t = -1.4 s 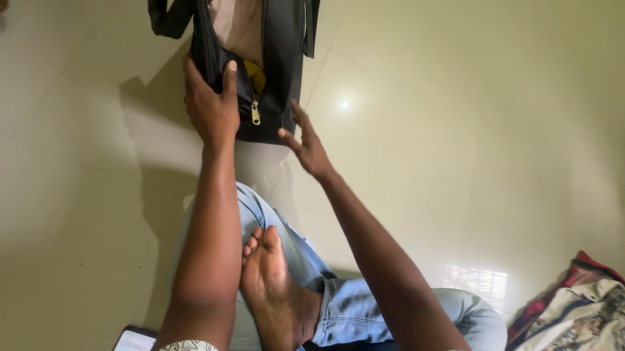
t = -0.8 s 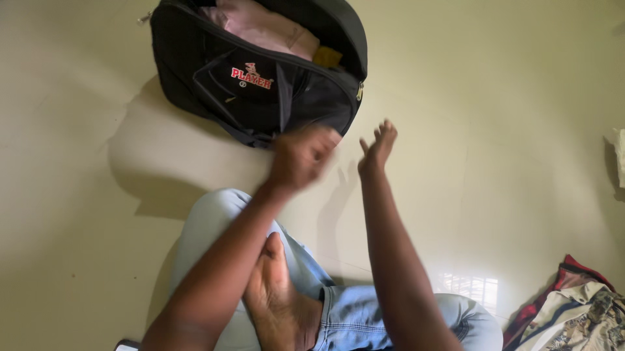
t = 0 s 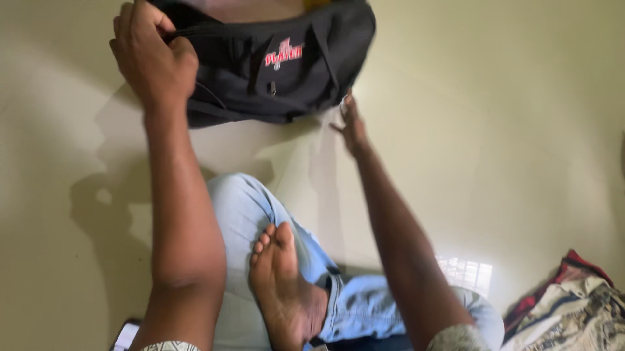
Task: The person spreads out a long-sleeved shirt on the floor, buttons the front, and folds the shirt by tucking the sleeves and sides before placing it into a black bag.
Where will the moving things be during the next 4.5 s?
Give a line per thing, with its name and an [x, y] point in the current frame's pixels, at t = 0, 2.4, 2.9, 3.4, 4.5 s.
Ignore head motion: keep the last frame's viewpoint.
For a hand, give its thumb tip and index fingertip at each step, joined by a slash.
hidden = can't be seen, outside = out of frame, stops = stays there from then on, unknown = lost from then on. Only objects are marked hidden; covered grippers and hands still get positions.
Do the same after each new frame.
black duffel bag with red logo: [264, 60] hidden [255, 92] stops
leaf-print long-sleeved shirt: [591, 327] outside outside outside [412, 175]
right hand: [349, 105]/[353, 96] outside outside outside [378, 209]/[389, 210]

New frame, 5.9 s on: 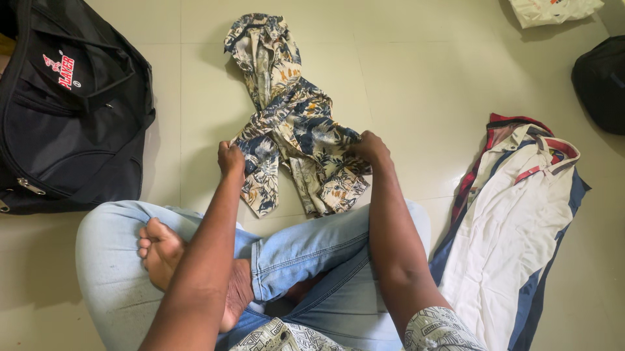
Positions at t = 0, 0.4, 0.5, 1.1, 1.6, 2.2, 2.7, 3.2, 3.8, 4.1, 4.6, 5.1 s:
leaf-print long-sleeved shirt: [288, 117] [275, 121] [275, 120] [282, 123] [282, 121] [286, 116] [280, 103] [269, 125] [266, 104] [267, 107] [263, 116] [275, 115]
left hand: [234, 145]/[234, 144] [282, 143]/[277, 128] [295, 149]/[295, 141] [257, 155]/[231, 146] [249, 146]/[242, 144] [270, 153]/[276, 148] [231, 129]/[223, 107] [236, 127]/[225, 113] [201, 94]/[191, 79] [233, 115]/[228, 130] [238, 141]/[236, 146] [242, 136]/[252, 135]
right hand: [349, 149]/[360, 140] [313, 158]/[314, 156] [322, 135]/[319, 145] [386, 112]/[398, 114] [312, 147]/[312, 144] [309, 143]/[308, 144] [327, 139]/[334, 133] [307, 122]/[312, 113] [346, 97]/[353, 93] [306, 114]/[315, 126] [298, 157]/[301, 169] [325, 140]/[324, 143]

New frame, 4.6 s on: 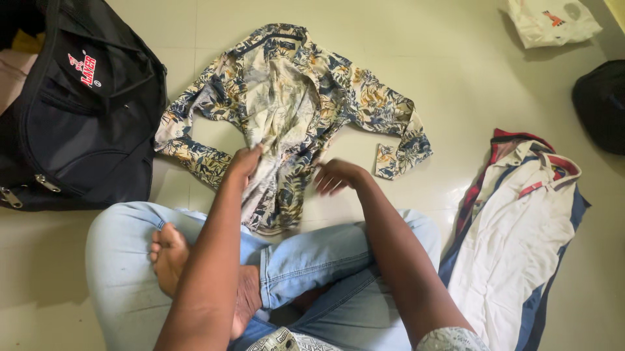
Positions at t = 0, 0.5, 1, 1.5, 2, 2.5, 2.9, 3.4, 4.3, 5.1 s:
leaf-print long-sleeved shirt: [283, 122] [295, 122] [304, 125] [306, 121] [307, 124] [297, 110] [302, 99] [310, 105] [308, 104] [314, 108]
left hand: [257, 145]/[254, 149] [262, 140]/[271, 139] [270, 148]/[270, 143] [271, 157]/[268, 155] [271, 149]/[278, 139] [265, 109]/[252, 91] [269, 78]/[247, 61] [273, 135]/[277, 141] [272, 130]/[277, 127] [254, 108]/[252, 107]
right hand: [317, 164]/[318, 176] [343, 149]/[341, 151] [388, 153]/[397, 145] [348, 168]/[369, 151] [345, 162]/[344, 156] [331, 112]/[341, 99] [345, 87]/[351, 78] [371, 158]/[388, 161] [372, 169]/[369, 163] [380, 167]/[376, 163]

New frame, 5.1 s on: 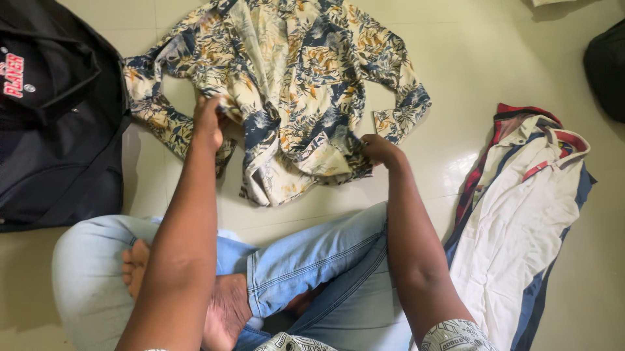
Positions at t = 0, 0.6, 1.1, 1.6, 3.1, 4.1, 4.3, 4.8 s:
leaf-print long-sleeved shirt: [285, 93] [270, 105] [263, 104] [264, 113] [266, 114] [273, 113] [268, 119] [272, 114]
left hand: [215, 99]/[213, 97] [201, 161]/[201, 152] [180, 173]/[161, 179] [257, 184]/[239, 168] [244, 178]/[232, 167] [204, 188]/[182, 171] [253, 185]/[250, 183] [279, 184]/[275, 179]
right hand: [365, 152]/[360, 148] [322, 157]/[315, 139] [322, 180]/[320, 177] [324, 172]/[340, 151] [291, 192]/[300, 189] [308, 185]/[317, 187] [299, 179]/[304, 176] [298, 180]/[301, 176]

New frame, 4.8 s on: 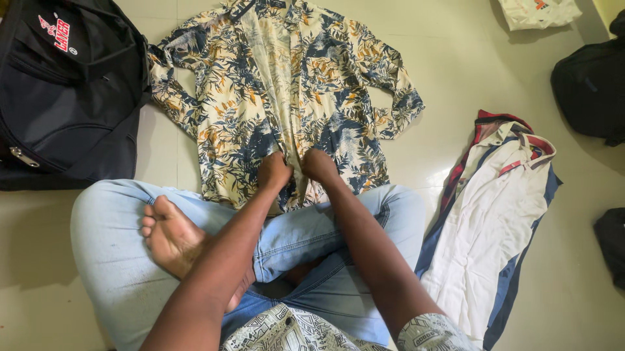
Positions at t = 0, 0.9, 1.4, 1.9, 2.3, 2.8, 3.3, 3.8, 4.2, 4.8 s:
right hand: [305, 166]/[308, 163] [295, 156]/[294, 163] [300, 163]/[299, 159] [299, 162]/[297, 155] [296, 160]/[296, 155] [293, 162]/[297, 156] [294, 160]/[296, 153] [291, 162]/[296, 155] [290, 165]/[295, 156] [293, 164]/[292, 159]

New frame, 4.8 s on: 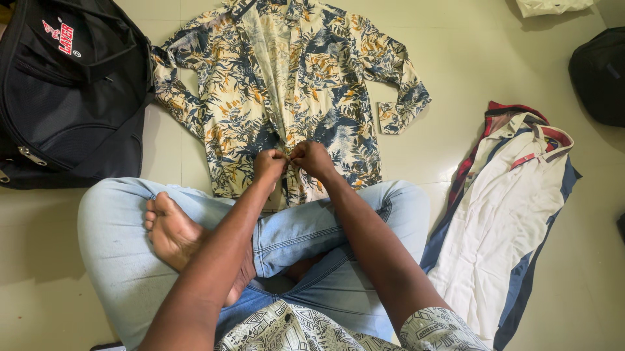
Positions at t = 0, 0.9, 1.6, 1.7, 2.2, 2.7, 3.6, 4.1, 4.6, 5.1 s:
leaf-print long-sleeved shirt: [287, 99] [281, 104] [274, 100] [272, 101] [272, 100] [272, 102] stops
left hand: [286, 160]/[287, 158] [289, 179]/[256, 146] [270, 135]/[261, 130] [271, 131]/[258, 126] [269, 132]/[265, 134] [276, 129]/[273, 133] [279, 136]/[278, 132] stops
right hand: [295, 161]/[294, 156] [310, 169]/[329, 131] [283, 135]/[290, 133] [277, 135]/[284, 132] [291, 131]/[288, 128] [282, 139]/[282, 141] [290, 143]/[291, 135] [287, 138]/[293, 127] stops

